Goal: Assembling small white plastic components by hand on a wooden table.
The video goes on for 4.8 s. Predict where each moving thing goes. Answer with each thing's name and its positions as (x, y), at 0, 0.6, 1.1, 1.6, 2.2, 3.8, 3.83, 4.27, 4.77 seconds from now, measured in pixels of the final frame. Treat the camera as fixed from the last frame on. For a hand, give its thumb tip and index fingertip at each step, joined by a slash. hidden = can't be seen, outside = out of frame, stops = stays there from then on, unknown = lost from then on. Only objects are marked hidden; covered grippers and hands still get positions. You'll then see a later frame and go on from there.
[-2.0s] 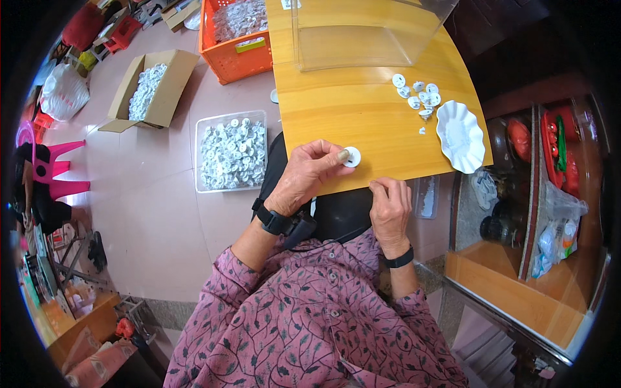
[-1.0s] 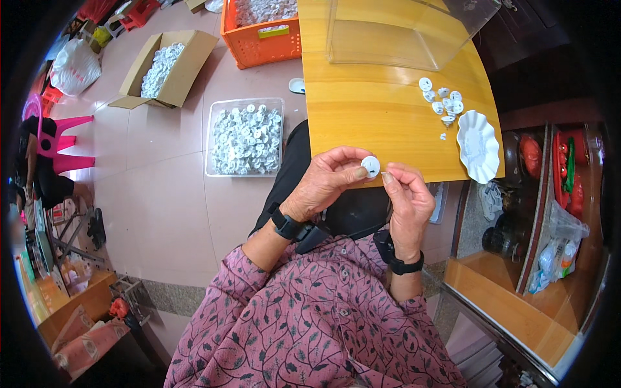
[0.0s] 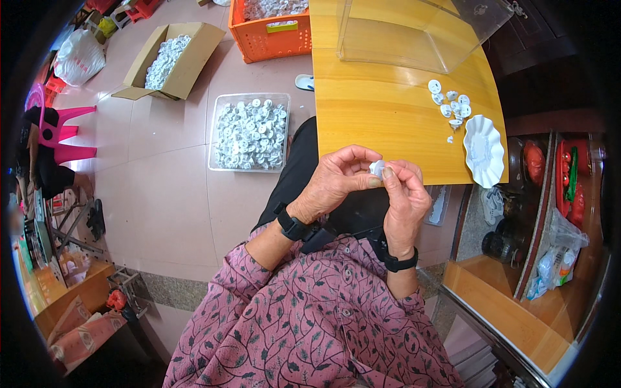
bunch of white round plastic components: (450, 103) (450, 103) (450, 103) (450, 103) (450, 103) (450, 103) (446, 97) (442, 95) (414, 100)
left hand: (376, 179)/(378, 158) (374, 182)/(376, 160) (371, 179)/(373, 160) (371, 179)/(374, 160) (368, 177)/(371, 159) (297, 127)/(292, 117) (303, 129)/(297, 118) (336, 148)/(326, 124) (347, 155)/(342, 128)
right hand: (387, 171)/(386, 168) (383, 173)/(384, 171) (384, 173)/(386, 170) (385, 172)/(389, 171) (378, 172)/(381, 173) (446, 98)/(458, 89) (442, 95)/(456, 87) (426, 99)/(430, 89) (402, 110)/(407, 92)

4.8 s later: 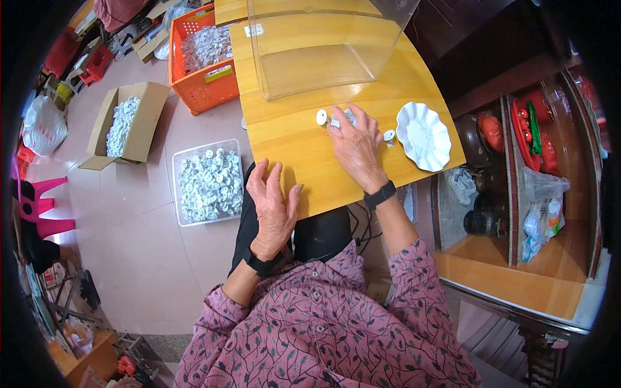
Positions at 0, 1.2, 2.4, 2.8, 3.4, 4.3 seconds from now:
right hand: (336, 131)/(337, 111) (384, 169)/(384, 148) (402, 157)/(407, 144) (417, 156)/(417, 146) (403, 157)/(417, 136) (412, 152)/(419, 140)

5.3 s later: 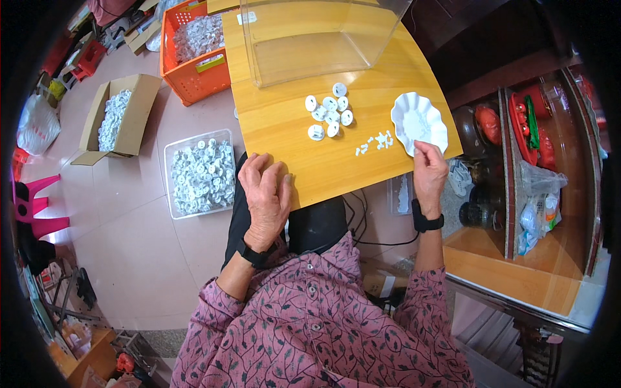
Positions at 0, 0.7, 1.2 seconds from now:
pinch of small white plastic pins: (415, 145) (388, 158) (388, 158)
right hand: (419, 151)/(418, 144) (406, 165)/(399, 158) (398, 168)/(391, 159)

